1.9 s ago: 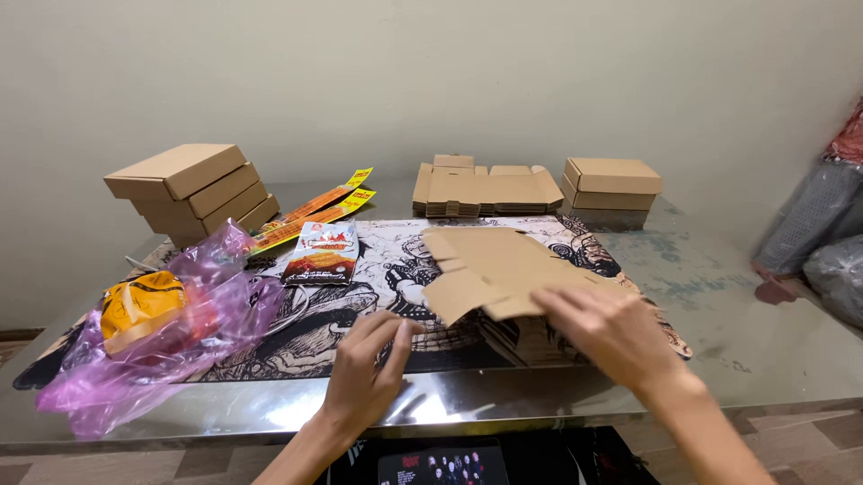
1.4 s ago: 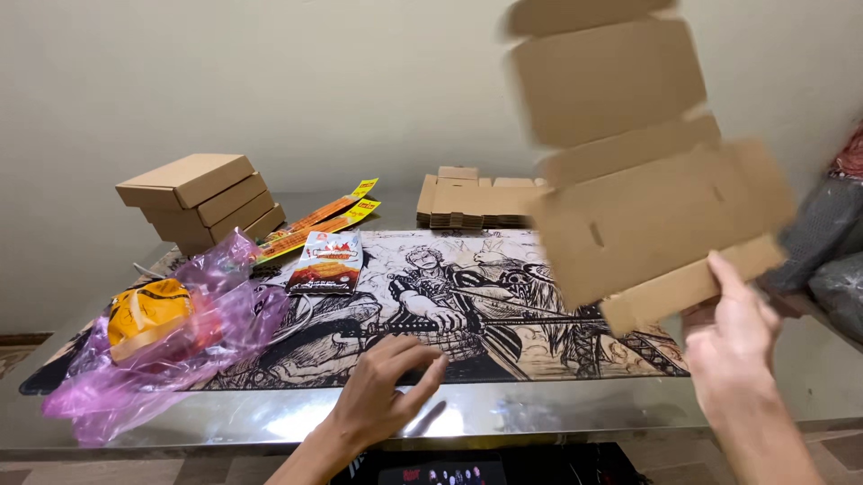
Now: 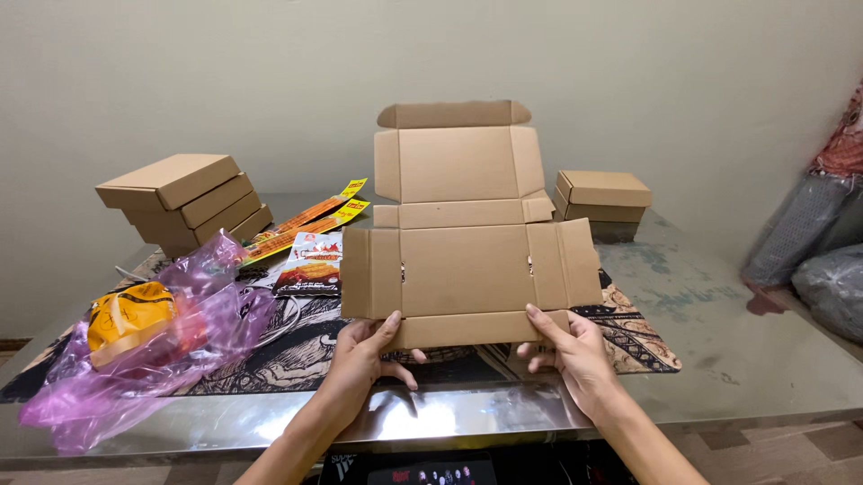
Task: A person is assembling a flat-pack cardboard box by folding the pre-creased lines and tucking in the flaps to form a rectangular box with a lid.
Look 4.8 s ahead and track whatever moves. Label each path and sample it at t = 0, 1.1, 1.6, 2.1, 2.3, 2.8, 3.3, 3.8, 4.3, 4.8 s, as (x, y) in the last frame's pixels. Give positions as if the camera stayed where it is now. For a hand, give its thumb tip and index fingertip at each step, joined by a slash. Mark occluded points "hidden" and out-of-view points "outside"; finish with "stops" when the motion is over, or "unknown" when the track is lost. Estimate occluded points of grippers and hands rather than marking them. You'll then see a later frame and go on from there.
unfolded brown cardboard box blank: (462, 226) (456, 221) (455, 228) (451, 225) (453, 224) (452, 223) (449, 225) (453, 243) (450, 246) (451, 261)
left hand: (401, 315)/(413, 321) (417, 336)/(413, 320) (416, 334)/(418, 327) (416, 335)/(417, 331) (416, 334)/(417, 328) (415, 331)/(416, 329) (413, 332)/(410, 335) (420, 341)/(411, 323) (407, 324)/(408, 323) (406, 323)/(409, 324)

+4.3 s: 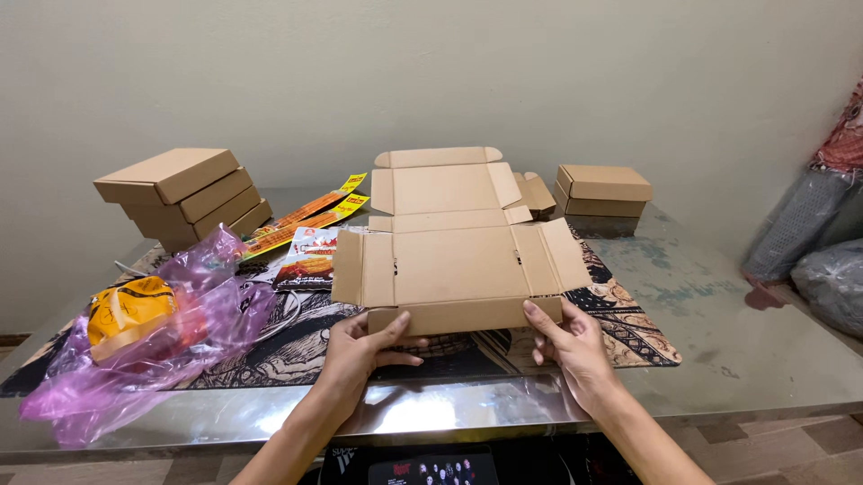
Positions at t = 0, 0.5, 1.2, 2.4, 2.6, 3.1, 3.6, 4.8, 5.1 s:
unfolded brown cardboard box blank: (452, 240) (452, 255) (448, 229) (467, 232) (469, 225) (480, 231) (483, 228) (480, 247) (456, 289)
left hand: (409, 318)/(410, 317) (407, 317)/(411, 318) (412, 318)/(413, 321) (406, 308)/(417, 317) (425, 324)/(419, 323) (405, 304)/(413, 305) (415, 313)/(396, 324) (439, 353)/(414, 339) (377, 304)/(385, 294)
right hand: (526, 311)/(529, 299) (528, 306)/(532, 304) (526, 305)/(529, 311) (540, 302)/(550, 304) (549, 294)/(551, 302) (538, 303)/(538, 311) (528, 314)/(528, 316) (514, 326)/(517, 328) (505, 350)/(508, 348)

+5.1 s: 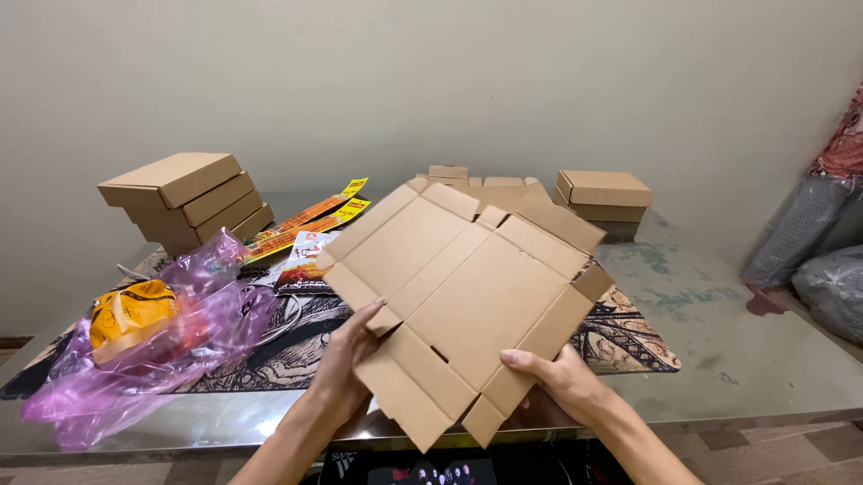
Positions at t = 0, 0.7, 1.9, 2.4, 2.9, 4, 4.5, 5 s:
unfolded brown cardboard box blank: (456, 294) (408, 265) (380, 272) (391, 275) (396, 270) (433, 261) (454, 247) (459, 242)
left hand: (377, 308)/(386, 298) (419, 329)/(414, 316) (430, 338)/(419, 318) (438, 348)/(421, 332) (432, 338)/(437, 352) (357, 309)/(383, 306) (402, 325)/(399, 316) (404, 328)/(399, 316)
right hand: (505, 355)/(508, 353) (502, 336)/(496, 329) (496, 339)/(493, 341) (488, 356)/(486, 354) (497, 339)/(493, 333) (549, 309)/(546, 305) (571, 293)/(571, 294) (565, 294)/(563, 292)

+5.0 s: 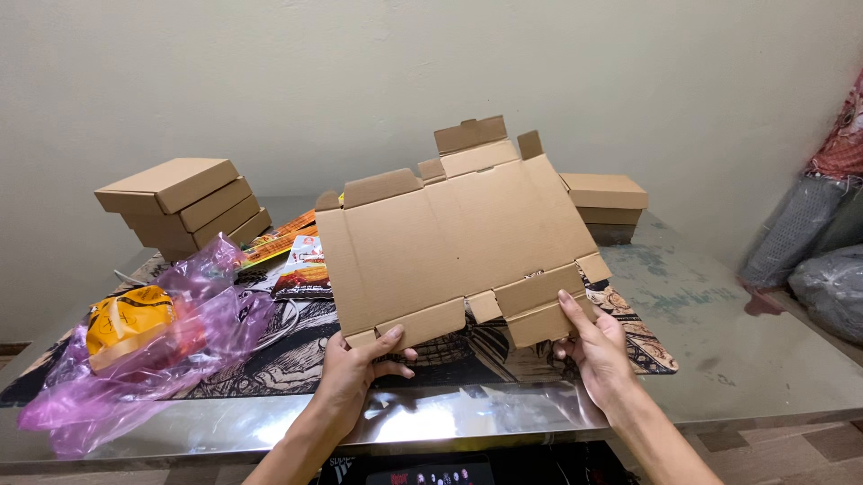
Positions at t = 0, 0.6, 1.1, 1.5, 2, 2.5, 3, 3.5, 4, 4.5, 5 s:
unfolded brown cardboard box blank: (456, 245) (459, 236) (460, 242) (461, 233) (469, 266) (456, 269) (471, 267) (474, 269) (499, 266) (489, 273) (445, 272)
left hand: (401, 332)/(396, 320) (406, 331)/(400, 326) (411, 331)/(404, 332) (412, 331)/(407, 330) (437, 355)/(433, 366) (445, 369)/(438, 354) (449, 379)/(442, 356) (449, 376)/(438, 351) (441, 367)/(443, 384) (418, 340)/(413, 327) (436, 360)/(425, 355)
right hand: (561, 297)/(559, 294) (548, 303)/(554, 298) (539, 313)/(544, 309) (520, 323)/(517, 335) (551, 304)/(573, 315) (544, 297)/(532, 326) (519, 310)/(524, 334) (501, 326)/(510, 328) (514, 317)/(525, 321) (475, 345)/(472, 343) (479, 335)/(477, 336)

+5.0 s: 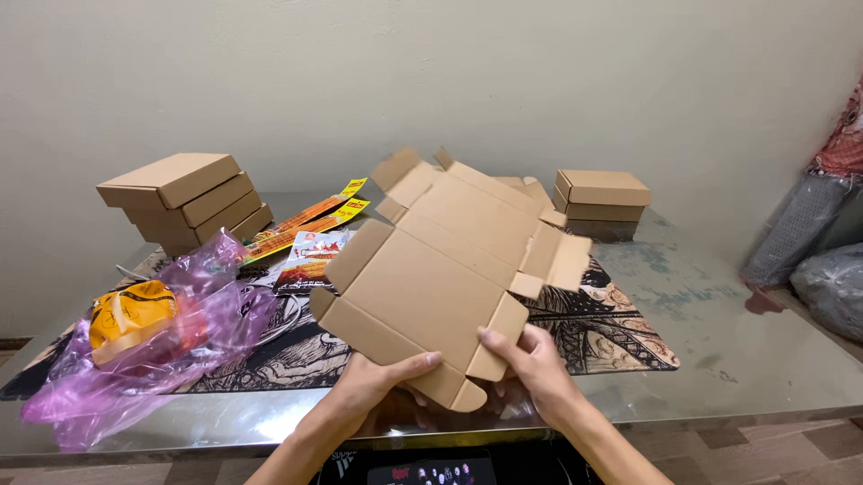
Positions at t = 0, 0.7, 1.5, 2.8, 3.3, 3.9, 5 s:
unfolded brown cardboard box blank: (448, 269) (451, 247) (436, 223) (430, 212) (441, 217) (449, 219) (442, 248)
left hand: (438, 357)/(427, 353) (410, 322)/(409, 325) (415, 323)/(415, 327) (393, 315)/(400, 316) (402, 321)/(402, 327) (421, 340)/(429, 333) (422, 332)/(426, 343)
right hand: (482, 332)/(479, 334) (469, 347)/(471, 364) (473, 345)/(477, 350) (502, 322)/(505, 329) (509, 313)/(518, 327) (530, 302)/(540, 320) (530, 305)/(535, 325)

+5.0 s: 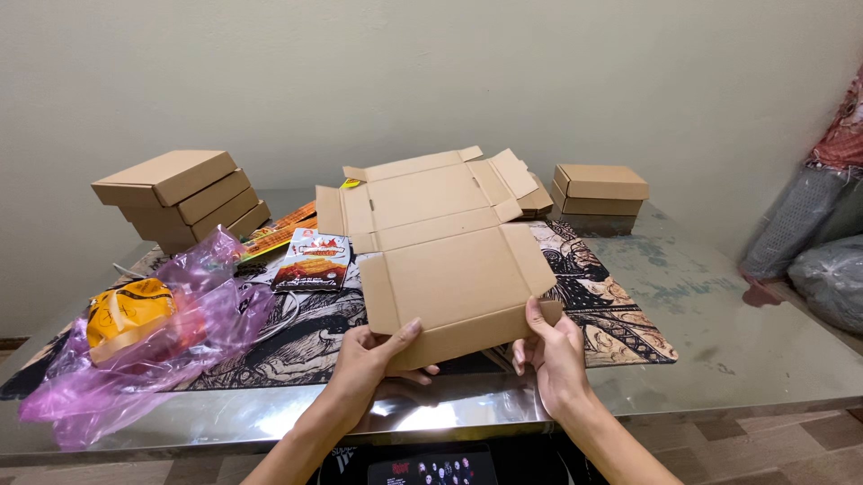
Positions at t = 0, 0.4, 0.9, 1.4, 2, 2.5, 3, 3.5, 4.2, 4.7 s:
unfolded brown cardboard box blank: (440, 242) (435, 215) (439, 223) (442, 219) (433, 236) (438, 227) (406, 274) (403, 251) (365, 252) (370, 267)
left hand: (419, 326)/(425, 338) (416, 325)/(418, 329) (421, 332)/(419, 334) (421, 329)/(425, 336) (430, 344)/(433, 346) (428, 340)/(430, 343) (436, 348)/(430, 361) (422, 334)/(424, 346) (427, 331)/(413, 348) (444, 346)/(437, 366)
right hand: (528, 299)/(533, 318) (508, 304)/(514, 316) (496, 315)/(505, 316) (492, 320)/(499, 322) (506, 308)/(522, 314) (486, 329)/(487, 330) (502, 311)/(502, 307) (487, 325)/(483, 321) (483, 321)/(482, 343) (476, 326)/(491, 365)

